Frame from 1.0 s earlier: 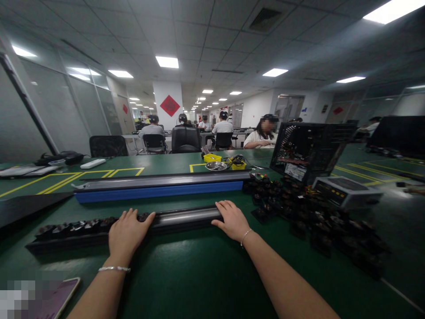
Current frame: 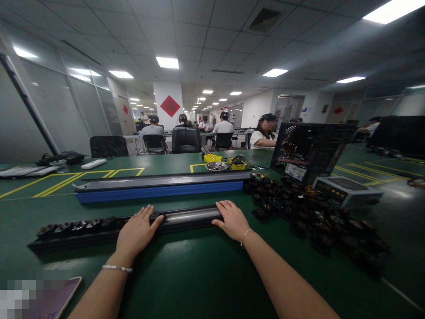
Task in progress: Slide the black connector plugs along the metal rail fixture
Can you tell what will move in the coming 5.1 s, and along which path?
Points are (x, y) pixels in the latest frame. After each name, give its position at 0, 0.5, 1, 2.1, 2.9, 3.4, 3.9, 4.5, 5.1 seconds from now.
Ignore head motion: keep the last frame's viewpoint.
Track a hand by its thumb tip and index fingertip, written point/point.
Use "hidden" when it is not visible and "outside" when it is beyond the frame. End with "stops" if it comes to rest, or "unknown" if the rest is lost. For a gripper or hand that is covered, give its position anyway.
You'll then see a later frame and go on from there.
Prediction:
black connector plug: (155, 215) (159, 216) (161, 215) (168, 214) (169, 215) (171, 214) (172, 214) (173, 215) (176, 215)
left hand: (161, 219)/(152, 207) (165, 220)/(157, 207) (168, 219)/(158, 207) (173, 221)/(163, 207) (175, 222)/(165, 208) (178, 222)/(167, 207) (178, 223)/(168, 208) (180, 223)/(169, 207) (182, 224)/(172, 208)

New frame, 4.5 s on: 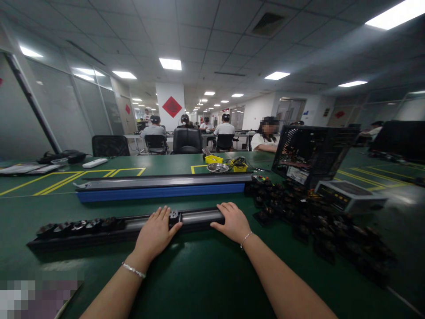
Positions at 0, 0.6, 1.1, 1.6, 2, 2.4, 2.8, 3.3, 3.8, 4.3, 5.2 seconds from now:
black connector plug: (174, 216) (177, 216) (180, 215) (182, 216) (187, 215) (190, 215) (193, 215) (198, 214) (202, 213) (205, 214) (213, 212)
left hand: (181, 225)/(170, 209) (183, 225)/(172, 209) (185, 226)/(177, 210) (186, 226)/(179, 214) (188, 230)/(185, 213) (190, 230)/(187, 215) (191, 233)/(190, 219) (192, 234)/(194, 217) (194, 236)/(197, 217) (195, 236)/(199, 216) unknown
right hand: (212, 223)/(217, 206) (211, 225)/(217, 208) (211, 225)/(217, 208) (211, 225)/(217, 207) (212, 225)/(217, 208) (213, 220)/(217, 208) (214, 215)/(215, 208) (206, 224)/(201, 206) (202, 218)/(202, 208) (203, 216)/(204, 209) (211, 215)/(212, 212)

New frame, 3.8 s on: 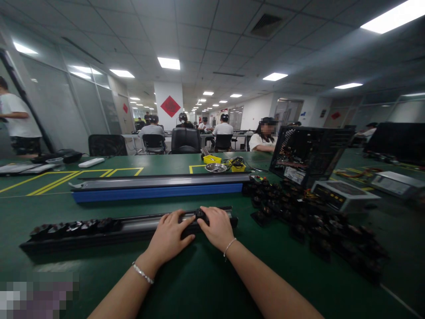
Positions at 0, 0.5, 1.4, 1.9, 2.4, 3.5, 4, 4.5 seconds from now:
black connector plug: (200, 214) (203, 214) (211, 212) (215, 211) (220, 211) (233, 208) stops
right hand: (200, 218)/(200, 209) (201, 216)/(202, 210) (209, 215)/(210, 212) (214, 214)/(215, 211) (217, 212)/(219, 211) (229, 211)/(232, 206) stops

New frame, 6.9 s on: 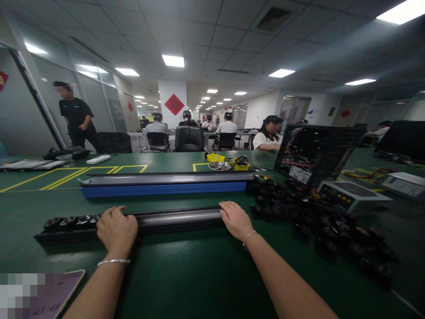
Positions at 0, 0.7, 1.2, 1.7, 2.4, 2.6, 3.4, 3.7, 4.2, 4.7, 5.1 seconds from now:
black connector plug: (119, 218) (125, 215) (130, 215) (142, 214) (145, 215) (145, 215) (152, 214) (156, 214) (162, 214) (166, 213) (167, 214)
left hand: (129, 214)/(124, 208) (130, 214)/(123, 207) (137, 212)/(129, 205) (149, 212)/(143, 205) (152, 215)/(146, 208) (152, 215)/(149, 209) (158, 214)/(155, 209) (163, 214)/(154, 206) (166, 216)/(159, 208) (169, 216)/(163, 206) (170, 216)/(165, 205)

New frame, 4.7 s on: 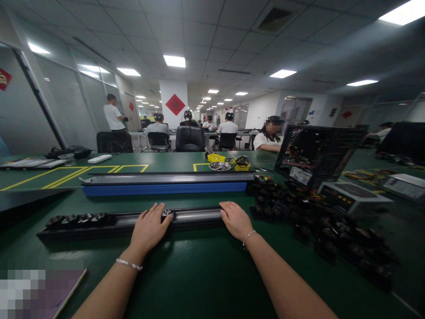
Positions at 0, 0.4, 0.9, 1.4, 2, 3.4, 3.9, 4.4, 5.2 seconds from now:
black connector plug: (167, 213) (168, 213) (172, 213) (175, 213) (185, 212) (200, 212) (203, 212) (207, 211) (212, 211)
left hand: (170, 216)/(164, 205) (171, 216)/(166, 204) (175, 218)/(169, 205) (179, 219)/(173, 206) (188, 225)/(182, 208) (190, 233)/(196, 214) (192, 233)/(198, 214) (195, 235)/(198, 214) (194, 231)/(194, 211)
right hand: (222, 210)/(219, 204) (222, 210)/(219, 204) (222, 210)/(219, 204) (222, 210)/(219, 204) (222, 210)/(219, 204) (222, 211)/(219, 204) (204, 216)/(203, 205) (202, 212)/(205, 206) (209, 212)/(210, 209)

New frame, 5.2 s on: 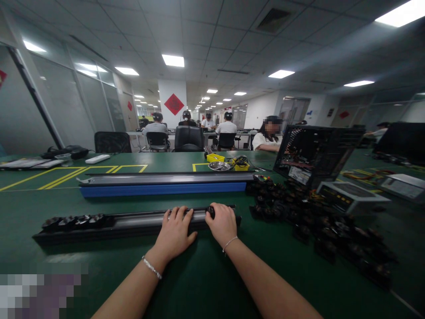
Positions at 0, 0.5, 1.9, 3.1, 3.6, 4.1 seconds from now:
black connector plug: (212, 211) (215, 210) (221, 209) (234, 206) (243, 205) (286, 202)
right hand: (209, 212)/(210, 209) (212, 211)/(213, 210) (219, 211)/(219, 209) (231, 210)/(232, 203) (241, 209)/(241, 202) (283, 203)/(285, 197)

